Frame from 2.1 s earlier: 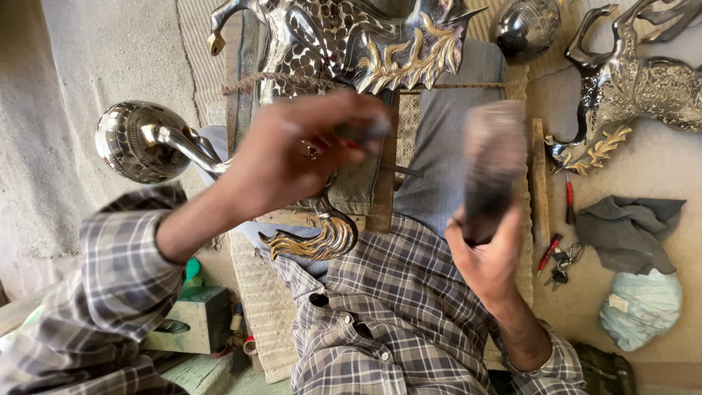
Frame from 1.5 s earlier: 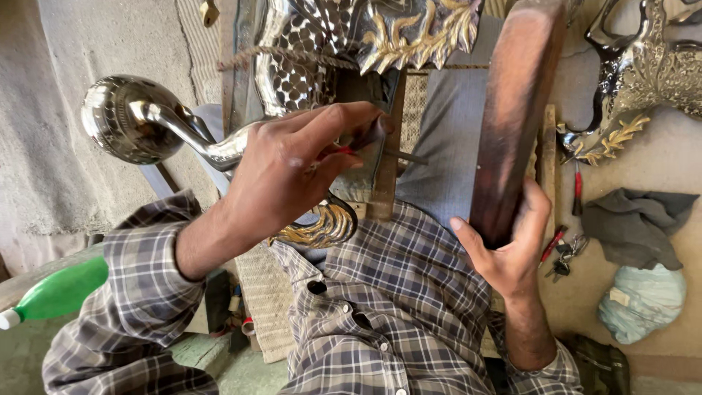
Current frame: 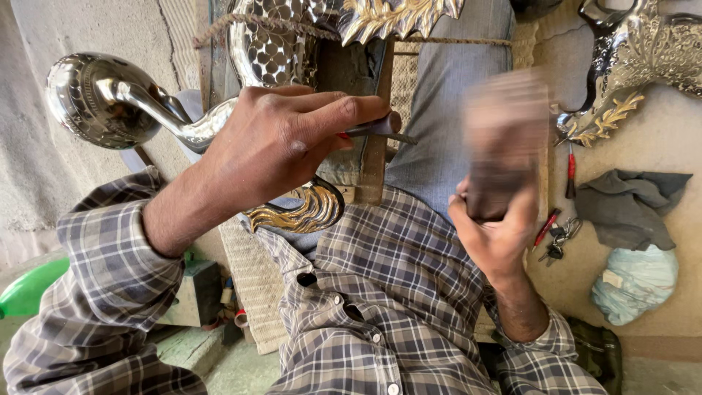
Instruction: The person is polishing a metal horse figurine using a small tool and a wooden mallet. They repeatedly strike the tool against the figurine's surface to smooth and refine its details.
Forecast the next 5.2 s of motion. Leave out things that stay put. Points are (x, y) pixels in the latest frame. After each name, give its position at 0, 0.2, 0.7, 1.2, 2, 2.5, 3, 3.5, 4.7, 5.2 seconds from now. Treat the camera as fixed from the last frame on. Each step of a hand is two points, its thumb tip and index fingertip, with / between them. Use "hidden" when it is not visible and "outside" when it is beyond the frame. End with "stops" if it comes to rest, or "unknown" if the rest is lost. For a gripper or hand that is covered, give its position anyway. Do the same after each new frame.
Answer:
dark wooden mallet stick: (502, 148) (452, 142) (445, 141) (510, 121) (457, 125) (407, 124) (308, 190) (305, 170) (340, 144) (360, 147)
small red-wrapped metal chisel: (367, 127) (367, 128) (368, 129) (372, 128) (345, 110) (269, 153) hidden hidden hidden hidden
left hand: (354, 140)/(382, 106) (351, 144)/(383, 107) (352, 145)/(383, 106) (355, 145)/(390, 104) (333, 114)/(356, 86) (290, 141)/(275, 127) (262, 179)/(246, 147) (205, 222)/(250, 137) (270, 160)/(266, 146) (267, 162)/(268, 159)
right hand: (458, 191)/(493, 155) (455, 193)/(489, 154) (456, 190)/(482, 146) (455, 186)/(518, 129) (457, 183)/(489, 131) (432, 169)/(473, 118) (413, 171)/(434, 166) (418, 143)/(395, 148) (446, 130)/(425, 109) (428, 144)/(440, 110)

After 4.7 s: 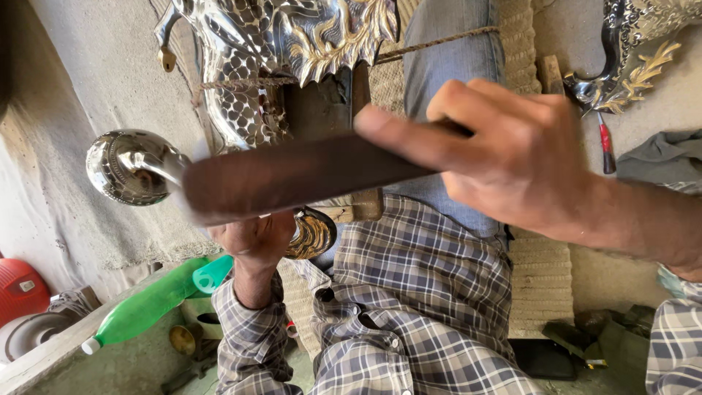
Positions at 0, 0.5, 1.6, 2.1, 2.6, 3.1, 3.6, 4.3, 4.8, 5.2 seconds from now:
dark wooden mallet stick: (318, 170) (338, 169) (527, 67) (503, 99) (448, 127) (443, 129) (444, 99) (422, 113) (473, 60) (457, 95)
small red-wrapped metal chisel: hidden hidden (234, 132) (322, 126) (333, 135) (327, 133) (322, 123) (324, 127) (328, 132) (309, 113)
left hand: (275, 187)/(264, 178) (274, 189)/(273, 187) (262, 145)/(219, 101) (325, 151)/(330, 87) (333, 160)/(350, 107) (332, 152)/(345, 103) (329, 154)/(328, 84) (328, 152)/(332, 88) (327, 159)/(336, 99) (318, 140)/(314, 82)
right hand: (429, 132)/(385, 126) (413, 150)/(399, 124) (471, 144)/(503, 114) (462, 172)/(488, 148) (481, 174)/(482, 118) (477, 182)/(473, 114) (465, 166)/(473, 87) (460, 150)/(453, 89) (452, 155)/(477, 58) (453, 165)/(465, 85)

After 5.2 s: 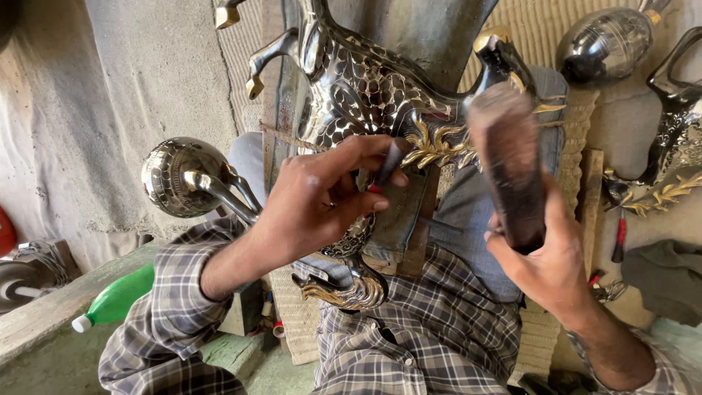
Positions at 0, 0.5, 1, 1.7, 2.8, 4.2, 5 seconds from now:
dark wooden mallet stick: (512, 170) (488, 177) (612, 135) (534, 131) (631, 223) (519, 228) (523, 204)
small red-wrapped metal chisel: (384, 172) (395, 186) (393, 181) (395, 178) (308, 145) (421, 216) (428, 196)
left hand: (385, 197)/(399, 147) (390, 210)/(406, 154) (389, 203)/(400, 150) (386, 201)/(400, 151) (329, 159)/(326, 120) (399, 219)/(454, 209) (414, 213)/(463, 183)
right hand: (490, 231)/(525, 166) (501, 231)/(513, 191) (523, 214)/(597, 146) (507, 219)/(541, 140) (524, 223)/(562, 204) (518, 252)/(555, 249) (520, 244)/(552, 217)

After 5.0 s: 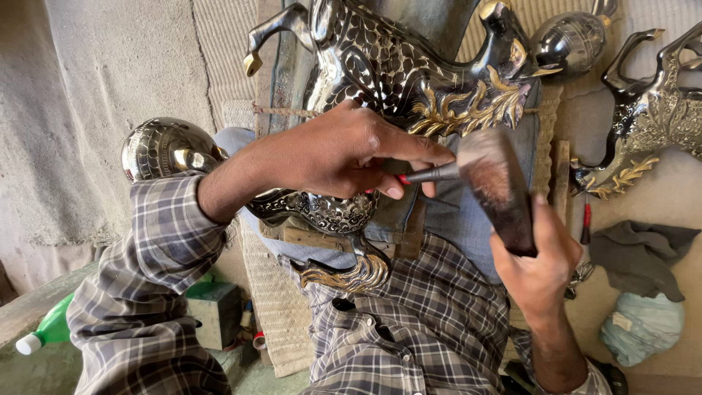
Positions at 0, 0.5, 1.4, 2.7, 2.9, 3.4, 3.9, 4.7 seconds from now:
metal horse figurine with gold mane and ball base: (356, 93) (356, 93) (356, 93) (358, 111) (355, 127) (353, 195) (367, 197) (367, 197)
dark wooden mallet stick: (499, 192) (586, 180) (541, 184) hidden hidden hidden hidden hidden
small red-wrapped metal chisel: (420, 176) (424, 176) (424, 182) (289, 188) (298, 216) (313, 280) (354, 292) (632, 156)
flat gray-brown sharpening stone: hidden hidden hidden (142, 201) (142, 201) (142, 201) (142, 201) (161, 157)
left hand: (406, 193)/(454, 160) (409, 195)/(457, 161) (405, 199)/(453, 170) (295, 192)/(286, 185) (310, 220)/(295, 215) (301, 276)/(312, 253) (304, 261)/(312, 230) (177, 140)/(167, 140)
right hand: (497, 232)/(528, 200) (494, 223)/(569, 175) (493, 224)/(526, 196) (555, 148)/(585, 106) (518, 116)/(565, 54) (430, 224)/(473, 188) (351, 291)/(351, 274) (638, 210)/(654, 129)

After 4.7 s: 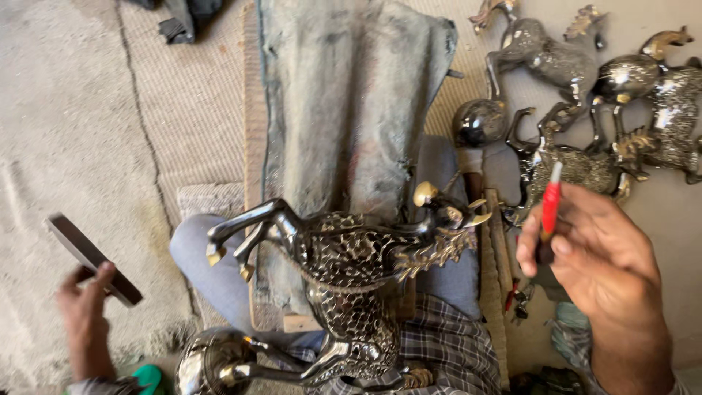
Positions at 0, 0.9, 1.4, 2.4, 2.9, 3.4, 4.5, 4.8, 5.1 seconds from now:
small red-wrapped metal chisel: (550, 211) (447, 136) (473, 137) (442, 120) (406, 104) (406, 97) (352, 79) (394, 96) (442, 110)
flat gray-brown sharpening stone: (94, 259) (360, 106) (354, 97) (358, 101) (353, 100) (356, 97) (362, 103) (363, 101) (372, 107)
left hand: (118, 237)/(101, 237) (341, 140)/(337, 52) (336, 143)/(338, 63) (331, 134)/(327, 73) (333, 134)/(328, 65) (337, 131)/(333, 64) (341, 132)/(331, 65) (344, 134)/(333, 60) (346, 135)/(336, 68)
right hand: (564, 249)/(558, 192) (460, 147)/(445, 128) (461, 147)/(449, 130) (460, 127)/(446, 117) (440, 121)/(426, 108) (415, 111)/(406, 97) (397, 100)/(384, 88) (414, 111)/(405, 93) (433, 115)/(425, 105)

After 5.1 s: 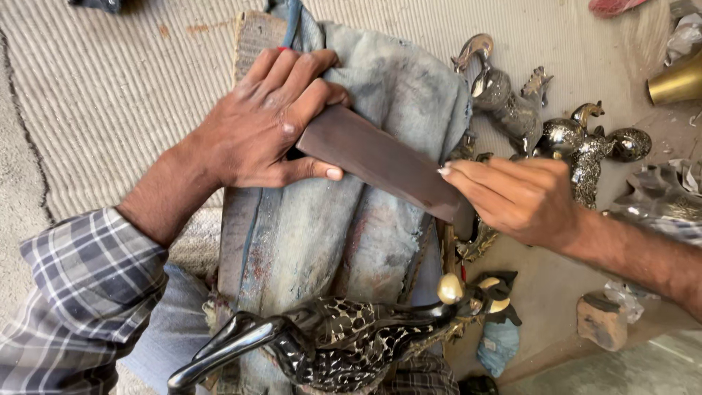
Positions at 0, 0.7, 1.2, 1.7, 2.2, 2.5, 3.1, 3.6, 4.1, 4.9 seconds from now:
small red-wrapped metal chisel: (444, 171) (411, 152) (444, 168) (373, 128) (345, 111) (370, 128) (404, 151) (443, 169) (381, 134) (376, 131)
right hand: (433, 172)/(428, 162) (422, 162)/(412, 150) (423, 173)/(423, 158) (405, 149)/(392, 139) (386, 138)/(376, 125) (397, 149)/(385, 134) (417, 174)/(410, 150) (423, 173)/(420, 158) (402, 156)/(397, 137) (398, 151)/(391, 135)

